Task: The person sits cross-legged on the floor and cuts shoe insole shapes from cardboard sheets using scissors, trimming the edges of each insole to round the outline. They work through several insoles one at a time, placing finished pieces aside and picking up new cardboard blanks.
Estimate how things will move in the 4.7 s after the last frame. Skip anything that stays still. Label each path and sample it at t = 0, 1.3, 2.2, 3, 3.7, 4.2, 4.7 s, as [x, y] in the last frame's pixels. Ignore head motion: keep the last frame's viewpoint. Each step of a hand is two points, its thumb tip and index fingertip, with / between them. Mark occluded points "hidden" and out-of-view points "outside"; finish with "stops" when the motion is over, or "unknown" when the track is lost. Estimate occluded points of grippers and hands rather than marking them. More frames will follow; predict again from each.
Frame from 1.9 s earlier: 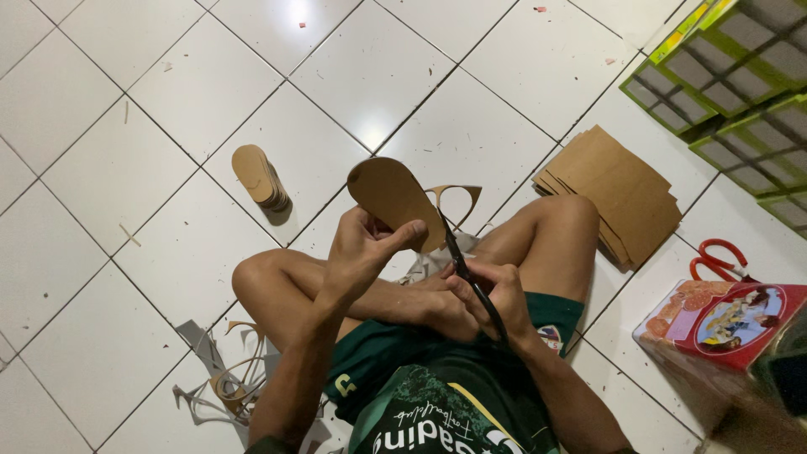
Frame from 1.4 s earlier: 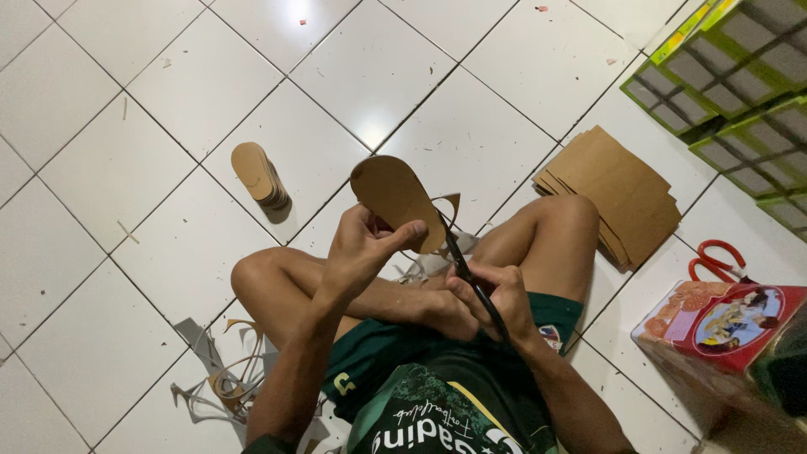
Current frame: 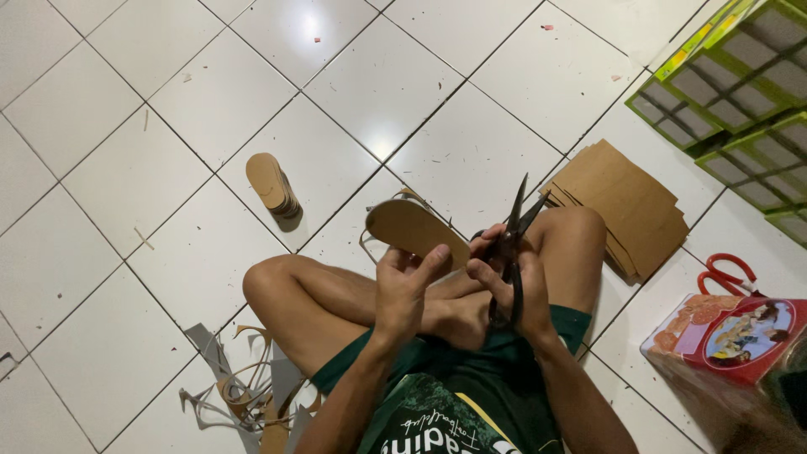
black scissors: [511, 237] [511, 215] [455, 271] [467, 276] [459, 258] [450, 249] [450, 249]
cardboard insole: [416, 231] [439, 288] [305, 198] [271, 181] [258, 178] stops
cardboard offcut frame: [401, 208] [401, 208] [401, 208] [401, 208] [341, 224] [246, 303] [230, 312]
left hand: [439, 249]/[440, 239] [433, 295]/[430, 259] [291, 195]/[283, 191] [324, 176]/[273, 154] [326, 243]/[322, 222] [219, 341]/[212, 306] [213, 369]/[195, 355]
right hand: [472, 265]/[484, 240] [479, 229]/[488, 213] [433, 289]/[442, 274] [449, 286]/[452, 279] [445, 260]/[444, 254] [434, 249]/[434, 248] [435, 248]/[436, 246]

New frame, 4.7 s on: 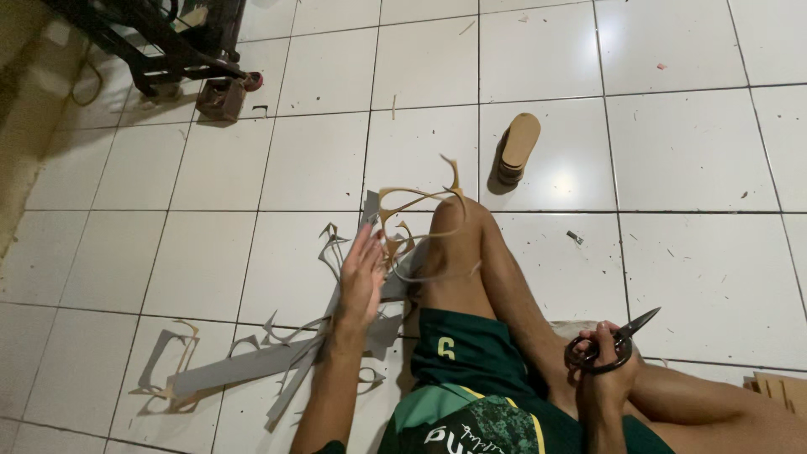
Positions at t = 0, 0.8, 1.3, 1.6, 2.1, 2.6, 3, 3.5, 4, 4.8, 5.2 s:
black scissors: [615, 339] [651, 395] outside outside outside outside [618, 374] [636, 370] [625, 375] [629, 376] [639, 377]
cardboard offcut frame: [425, 221] [414, 239] hidden hidden hidden hidden hidden hidden hidden hidden hidden
brown cardboard sheet: [782, 393] [782, 393] [782, 393] [782, 393] outside [742, 371] [767, 275] [742, 296] [731, 296] [722, 324] [721, 332]
left hand: [376, 244]/[371, 223] [532, 236]/[538, 222] outside outside [803, 397]/outside [652, 329]/[660, 296] [661, 266]/[668, 233] [656, 293]/[663, 262] [661, 284]/[659, 254] [660, 296]/[661, 269] [651, 314]/[655, 286]
right hand: [604, 326]/[601, 324] [636, 382]/[639, 372] outside outside outside [749, 445]/[768, 441] [607, 372]/[599, 354] [616, 368]/[618, 352] [609, 371]/[610, 368] [612, 377]/[608, 371] [620, 378]/[620, 364]

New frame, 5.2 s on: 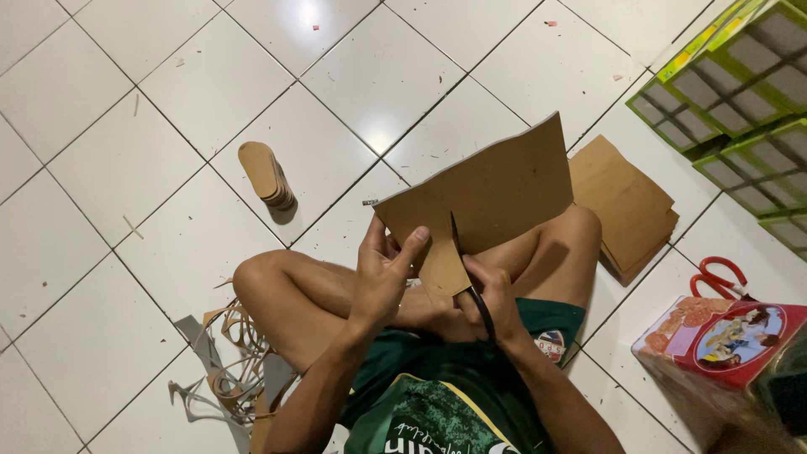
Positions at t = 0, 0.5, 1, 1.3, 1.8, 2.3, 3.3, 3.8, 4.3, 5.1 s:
black scissors: [465, 271] [468, 276] [468, 274] [471, 272] [467, 271] [466, 273] [466, 275] [463, 275] [447, 255] [446, 248]
brown cardboard sheet: [473, 199] [476, 205] [482, 223] [483, 234] [483, 245] [483, 252] [464, 262] [445, 265] [417, 236] [395, 251]
left hand: [421, 232]/[413, 208] [419, 225]/[416, 207] [426, 236]/[426, 223] [435, 243]/[435, 229] [433, 245]/[428, 205] [432, 246]/[418, 194] [436, 256]/[415, 197] [426, 259]/[414, 200] [424, 230]/[388, 198] [421, 240]/[389, 203]
right hand: [456, 285]/[450, 273] [457, 286]/[453, 276] [456, 284]/[455, 274] [459, 280]/[457, 275] [456, 283]/[460, 289] [456, 284]/[458, 287] [455, 287]/[458, 286] [457, 291]/[460, 289] [434, 262]/[436, 269] [434, 257]/[443, 266]

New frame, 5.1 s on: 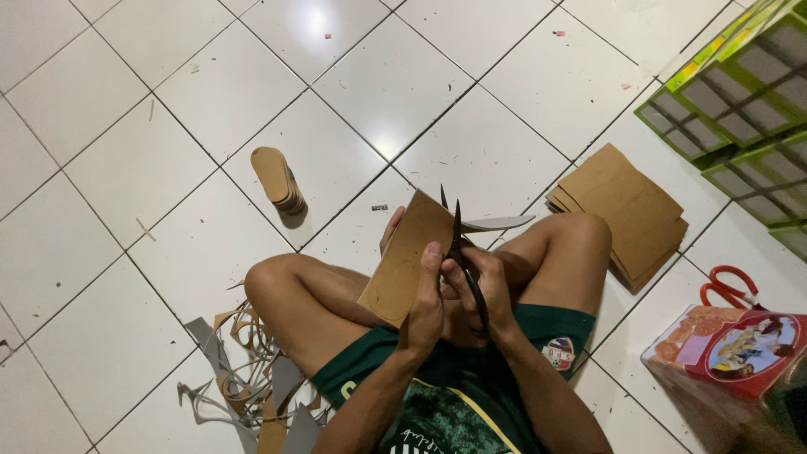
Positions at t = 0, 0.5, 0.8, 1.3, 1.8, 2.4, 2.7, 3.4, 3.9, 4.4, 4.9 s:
black scissors: [455, 253] [459, 257] [462, 258] [459, 253] [461, 259] [460, 260] [460, 262] [463, 269] [459, 262] [457, 267] [462, 272]
brown cardboard sheet: [407, 256] [403, 254] [398, 251] [396, 247] [394, 250] [394, 248] [393, 245] [391, 232] [395, 225] [394, 221] [397, 215]
left hand: [432, 246]/[400, 209] [431, 249]/[408, 208] [429, 248]/[412, 204] [426, 243]/[418, 212] [425, 246]/[422, 215] [429, 250]/[432, 241] [427, 249]/[432, 247] [423, 247]/[422, 241] [424, 239]/[428, 239] [422, 241]/[428, 240] [422, 239]/[423, 234]
right hand: [444, 262]/[452, 271] [448, 270]/[450, 275] [449, 273]/[449, 266] [443, 263]/[448, 264] [448, 271]/[451, 276] [450, 273]/[447, 266] [449, 276]/[446, 271] [451, 282]/[449, 275] [447, 275]/[447, 273] [448, 282]/[444, 281] [451, 286]/[450, 287]

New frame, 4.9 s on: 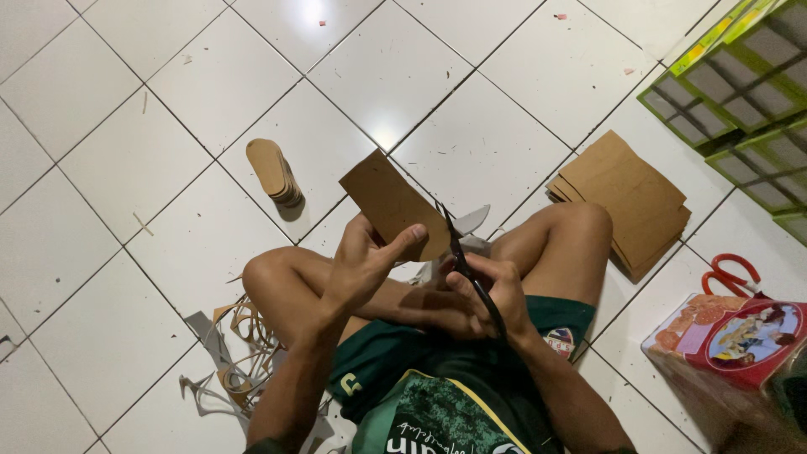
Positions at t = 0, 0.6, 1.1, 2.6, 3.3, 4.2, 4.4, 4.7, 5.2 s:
black scissors: [460, 262] [463, 268] [462, 261] [475, 268] [475, 270] stops
brown cardboard sheet: [393, 206] [404, 203] [414, 204] [437, 221] [436, 223] [441, 243] [441, 246] [443, 246] [450, 262]
left hand: [419, 230]/[420, 225] [422, 226]/[419, 204] [429, 227]/[423, 202] [432, 228]/[428, 202] [432, 228]/[427, 204] [431, 229]/[426, 205] [433, 233]/[428, 207] [433, 229]/[426, 202] [440, 237]/[435, 210]
right hand: [449, 277]/[449, 278] [451, 281]/[453, 280] [447, 274]/[453, 271] [461, 279]/[452, 260] [461, 279]/[453, 271] [465, 274]/[448, 250] [469, 276]/[451, 256] [463, 283]/[452, 267] [462, 284]/[452, 262]

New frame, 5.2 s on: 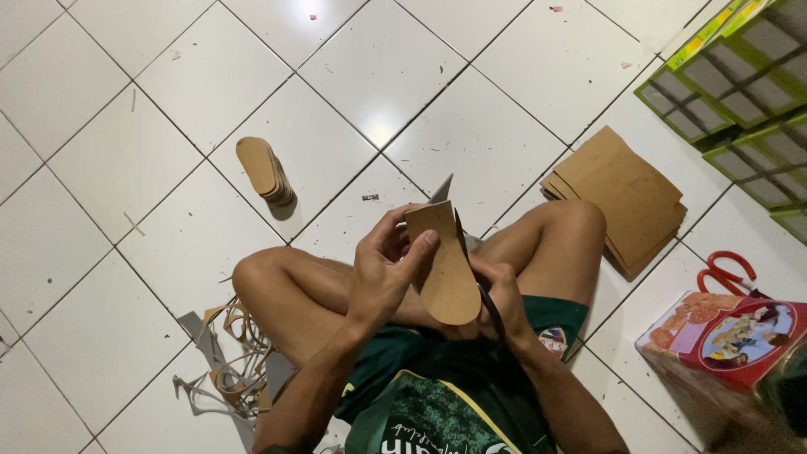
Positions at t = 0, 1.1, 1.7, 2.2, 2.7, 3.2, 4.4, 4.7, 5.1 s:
black scissors: [473, 272] [474, 270] [469, 267] [466, 252] [444, 244] [448, 239] [451, 247] stops
brown cardboard sheet: [443, 262] [446, 277] [433, 277] [424, 244] [395, 239] [403, 248] [388, 240] [381, 239] [386, 245]
left hand: [432, 236]/[428, 209] [443, 250]/[437, 206] [440, 248]/[432, 196] [425, 238]/[407, 188] [416, 222]/[391, 201] [425, 235]/[400, 208] [414, 229]/[401, 195] [407, 226]/[400, 197] [414, 234]/[408, 203]
right hand: [455, 283]/[446, 260] [459, 276]/[453, 264] [460, 275]/[454, 268] [452, 257]/[453, 254] [435, 259]/[428, 247] [440, 248]/[435, 241] [437, 259]/[436, 253] [436, 266]/[431, 245] [439, 261]/[433, 247]

